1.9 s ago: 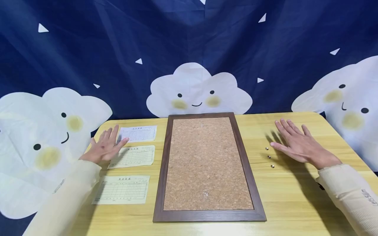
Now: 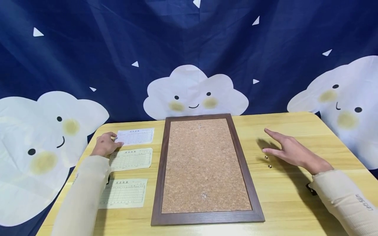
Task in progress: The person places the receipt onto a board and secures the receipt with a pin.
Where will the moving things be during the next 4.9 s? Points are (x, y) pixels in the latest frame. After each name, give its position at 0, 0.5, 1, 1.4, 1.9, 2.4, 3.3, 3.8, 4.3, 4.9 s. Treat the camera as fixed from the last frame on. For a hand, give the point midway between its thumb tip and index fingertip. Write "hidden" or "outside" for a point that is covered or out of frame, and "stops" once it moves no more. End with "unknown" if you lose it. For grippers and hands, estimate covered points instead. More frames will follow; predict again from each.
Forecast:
white paper receipt: (135, 136) (134, 137) (136, 138) (136, 140) (135, 139) (136, 138) (135, 137) (135, 135) (138, 134) (141, 132)
left hand: (116, 140) (116, 141) (117, 141) (118, 141) (117, 139) (116, 138) (114, 137) (115, 136) (117, 135) (121, 134)
right hand: (264, 140) (263, 140) (260, 143) (257, 146) (254, 148) (250, 151) (244, 154) (241, 156) stops

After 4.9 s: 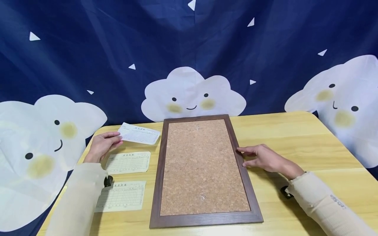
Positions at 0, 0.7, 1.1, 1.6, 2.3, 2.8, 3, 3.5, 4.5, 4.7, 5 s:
white paper receipt: (139, 134) (144, 133) (146, 132) (149, 130) (154, 128) (159, 127) (160, 128) (163, 126) (169, 125) (171, 125) (173, 125)
left hand: (119, 136) (124, 134) (125, 134) (128, 131) (135, 131) (140, 131) (141, 131) (144, 130) (151, 130) (153, 130) (156, 130)
right hand: (239, 157) (240, 157) (240, 157) (239, 157) (239, 157) (239, 155) (235, 151) (224, 142) (211, 130) (209, 130) (206, 129)

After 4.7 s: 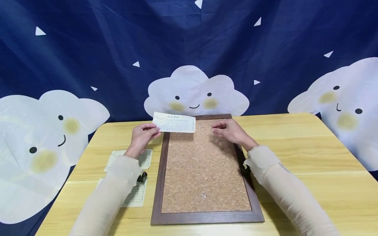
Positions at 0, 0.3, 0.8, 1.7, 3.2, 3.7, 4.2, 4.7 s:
white paper receipt: (174, 123) (176, 123) (179, 122) (187, 124) (196, 126) stops
left hand: (156, 128) (159, 128) (162, 127) (170, 128) (178, 125) (180, 127) stops
right hand: (212, 129) (209, 128) (205, 126) (204, 121) (213, 122) (214, 122) (214, 123) (213, 126)

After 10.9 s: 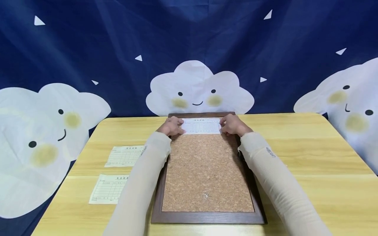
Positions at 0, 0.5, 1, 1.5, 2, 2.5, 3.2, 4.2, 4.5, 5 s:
right hand: (220, 128) (224, 127) (229, 123) (235, 123) (239, 124) (244, 126) (253, 130) (264, 144) (267, 145) (271, 147)

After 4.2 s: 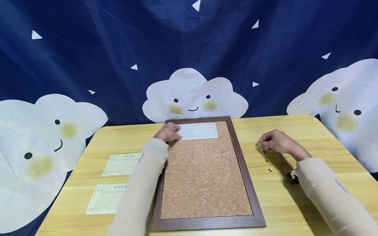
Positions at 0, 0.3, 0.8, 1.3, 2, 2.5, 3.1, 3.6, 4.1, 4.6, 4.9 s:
small metal thumbtack: (264, 152) (264, 152) (264, 152) (264, 152) (263, 151) (261, 145) (256, 144) (252, 139) (247, 137) (242, 134) (238, 134)
right hand: (259, 146) (262, 148) (266, 149) (265, 153) (263, 152) (263, 147) (258, 147) (252, 141) (248, 139) (243, 136) (239, 134)

